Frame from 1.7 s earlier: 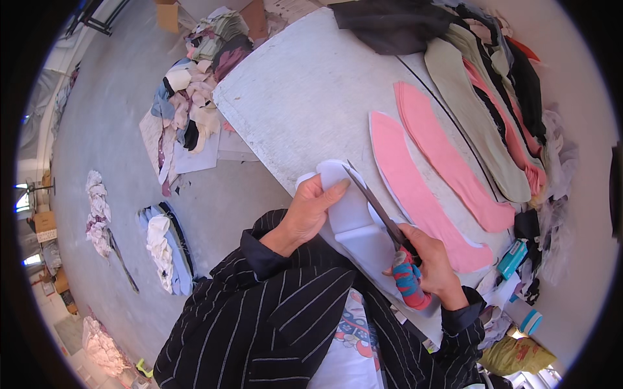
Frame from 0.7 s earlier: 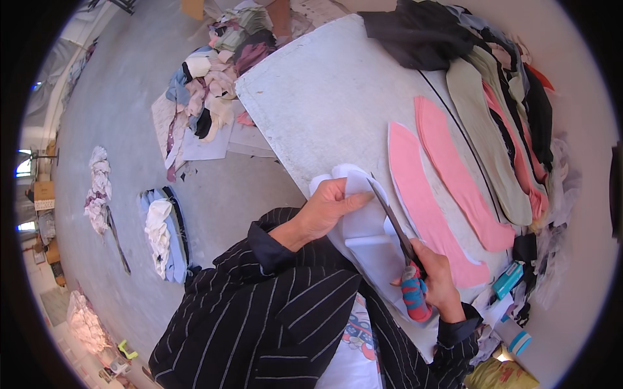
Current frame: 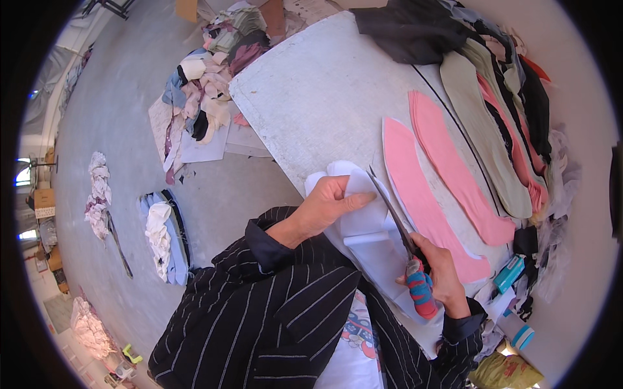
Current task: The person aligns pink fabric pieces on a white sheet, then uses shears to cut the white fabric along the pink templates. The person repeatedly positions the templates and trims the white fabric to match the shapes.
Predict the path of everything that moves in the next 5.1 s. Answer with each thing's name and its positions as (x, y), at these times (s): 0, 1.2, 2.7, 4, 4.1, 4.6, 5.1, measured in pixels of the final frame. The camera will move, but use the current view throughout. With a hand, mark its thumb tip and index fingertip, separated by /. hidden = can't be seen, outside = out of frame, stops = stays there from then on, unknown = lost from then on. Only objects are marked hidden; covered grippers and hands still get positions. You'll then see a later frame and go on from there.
large shears with red and blue wrapped handle: (410, 247) (409, 248) (400, 212) (362, 265) (374, 266) (413, 262) (408, 258)
stack of white fabric pieces: (372, 236) (372, 240) (366, 235) (357, 231) (362, 235) (362, 243) (362, 243)
left hand: (367, 199)/(376, 196) (370, 205)/(380, 199) (350, 177)/(362, 177) (334, 195)/(320, 181) (337, 198)/(323, 176) (334, 200)/(318, 183) (334, 196)/(326, 187)
right hand: (394, 282)/(408, 236) (394, 280)/(409, 240) (398, 236)/(400, 201) (377, 279)/(371, 249) (388, 284)/(384, 252) (407, 288)/(415, 255) (414, 278)/(410, 248)

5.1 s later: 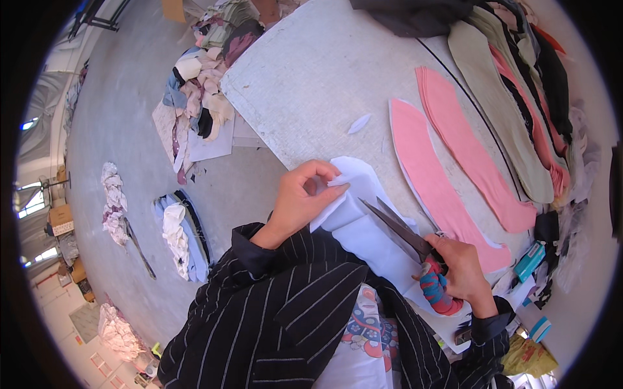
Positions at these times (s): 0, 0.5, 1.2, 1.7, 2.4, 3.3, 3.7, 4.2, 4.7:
large shears with red and blue wrapped handle: (424, 250) (427, 240) (417, 234) (417, 238) (417, 237) (412, 219) (407, 211) (406, 199) (417, 192)
stack of white fabric pieces: (375, 238) (376, 235) (373, 234) (373, 237) (372, 238) (370, 228) (365, 223) (366, 221) (372, 224)
left hand: (343, 190)/(333, 180) (345, 196)/(343, 162) (349, 193)/(351, 153) (353, 196)/(356, 154) (358, 202)/(365, 154) (352, 194)/(352, 135) (346, 186)/(344, 130) (350, 185)/(351, 131) (329, 176)/(329, 138)
right hand: (431, 272)/(427, 240) (423, 271)/(428, 229) (411, 270)/(418, 223) (413, 265)/(418, 229) (411, 265)/(416, 226) (413, 246)/(412, 211) (413, 236)/(407, 200) (410, 226)/(405, 189) (427, 220)/(422, 184)

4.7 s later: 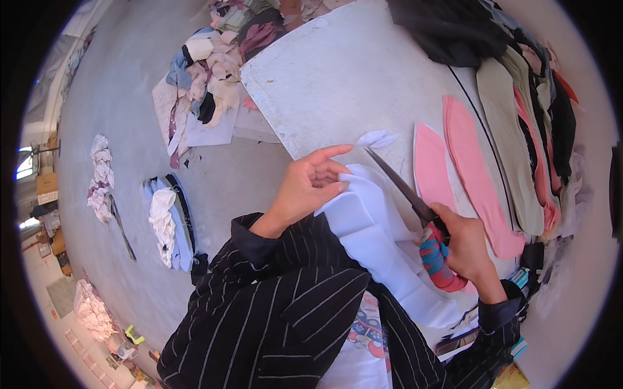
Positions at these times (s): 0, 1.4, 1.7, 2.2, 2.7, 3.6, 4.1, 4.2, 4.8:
large shears with red and blue wrapped handle: (425, 214) (409, 256) (431, 252) (422, 249) (415, 246) (422, 246) (415, 242) (415, 242) (430, 230)
left hand: (344, 188)/(349, 149) (354, 194)/(349, 183) (354, 203)/(356, 183) (361, 205)/(364, 189) (366, 208)/(367, 198) (364, 213)/(368, 202) (368, 215)/(371, 203) (368, 216)/(371, 203) (353, 199)/(360, 183)
right hand: (431, 241)/(431, 207) (425, 273)/(421, 248) (434, 277)/(435, 243) (430, 274)/(426, 239) (412, 274)/(417, 236) (415, 280)/(424, 235) (410, 274)/(418, 233) (410, 273)/(418, 233) (418, 263)/(432, 222)

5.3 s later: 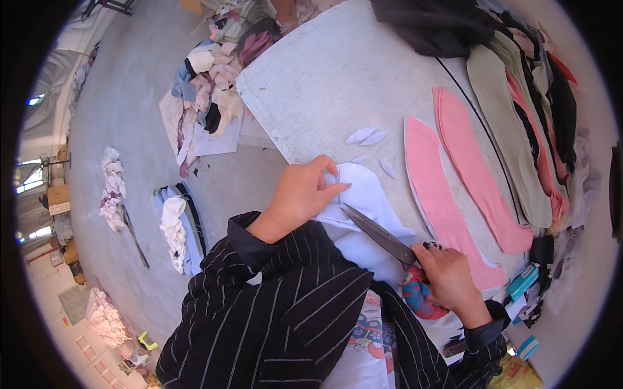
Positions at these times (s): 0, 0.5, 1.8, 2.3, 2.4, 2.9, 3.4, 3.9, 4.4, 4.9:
large shears with red and blue wrapped handle: (407, 257) (402, 253) (428, 264) (425, 259) (428, 260) (417, 253) (415, 252) (416, 250) (420, 245) (419, 246)
left hand: (344, 189)/(330, 181) (346, 194)/(331, 187) (348, 200)/(346, 188) (344, 201)/(349, 186) (343, 203)/(349, 186) (344, 211)/(353, 191) (348, 212)/(358, 192) (349, 217)/(362, 197) (356, 214)/(368, 195) (357, 217)/(368, 199)
right hand: (422, 279)/(414, 247) (419, 274)/(411, 244) (437, 285)/(433, 255) (428, 283)/(426, 249) (423, 290)/(427, 252) (413, 284)/(417, 243) (408, 283)/(415, 243) (416, 277)/(416, 239) stops

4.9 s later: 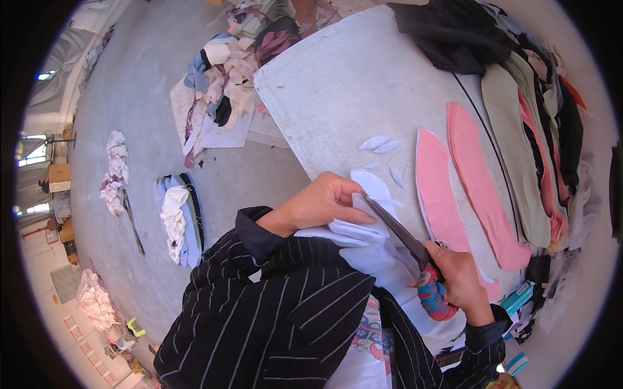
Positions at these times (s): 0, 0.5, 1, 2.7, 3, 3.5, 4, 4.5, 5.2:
large shears with red and blue wrapped handle: (422, 255) (421, 248) (404, 219) (428, 258) (423, 252) (420, 249) (422, 251) (424, 249) (422, 233)
left hand: (364, 222)/(376, 206) (356, 205)/(362, 190) (355, 205)/(361, 194) (367, 193)/(374, 189) (369, 198)/(375, 193) (373, 200)/(381, 193) (376, 204)/(381, 198) (376, 208)/(386, 206) (376, 200)/(386, 195)
right hand: (413, 281)/(422, 245) (413, 275)/(422, 235) (392, 253)/(393, 214) (415, 298)/(431, 250) (427, 282)/(425, 243) (409, 287)/(423, 239) (413, 284)/(424, 239) (414, 283)/(425, 238) (414, 262)/(422, 227)

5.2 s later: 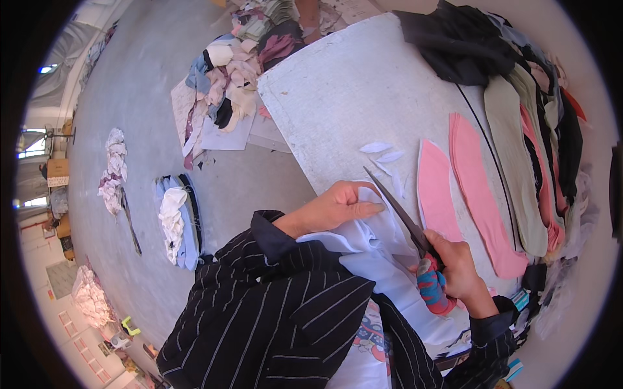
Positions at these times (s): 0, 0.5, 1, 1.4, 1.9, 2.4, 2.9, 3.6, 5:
large shears with red and blue wrapped handle: (422, 242) (411, 268) (403, 272) (401, 271) (398, 269) (431, 264) (451, 258) (432, 251) (425, 247)
stack of white fabric pieces: (384, 259) (378, 256) (370, 258) (372, 258) (375, 256) (385, 250) stops
left hand: (378, 209)/(387, 204) (336, 226)/(337, 233) (360, 205)/(345, 190) (374, 211)/(366, 191) (386, 203)/(385, 191) (379, 185)/(388, 180) (380, 185)/(390, 179) (384, 197)/(395, 188) (378, 199)/(384, 199)
right hand: (413, 270)/(422, 236) (419, 292)/(419, 261) (419, 291)/(416, 264) (418, 287)/(415, 264) (415, 284)/(412, 262) (443, 275)/(445, 254) (431, 290)/(452, 245) (417, 288)/(434, 243) (410, 288)/(428, 236)

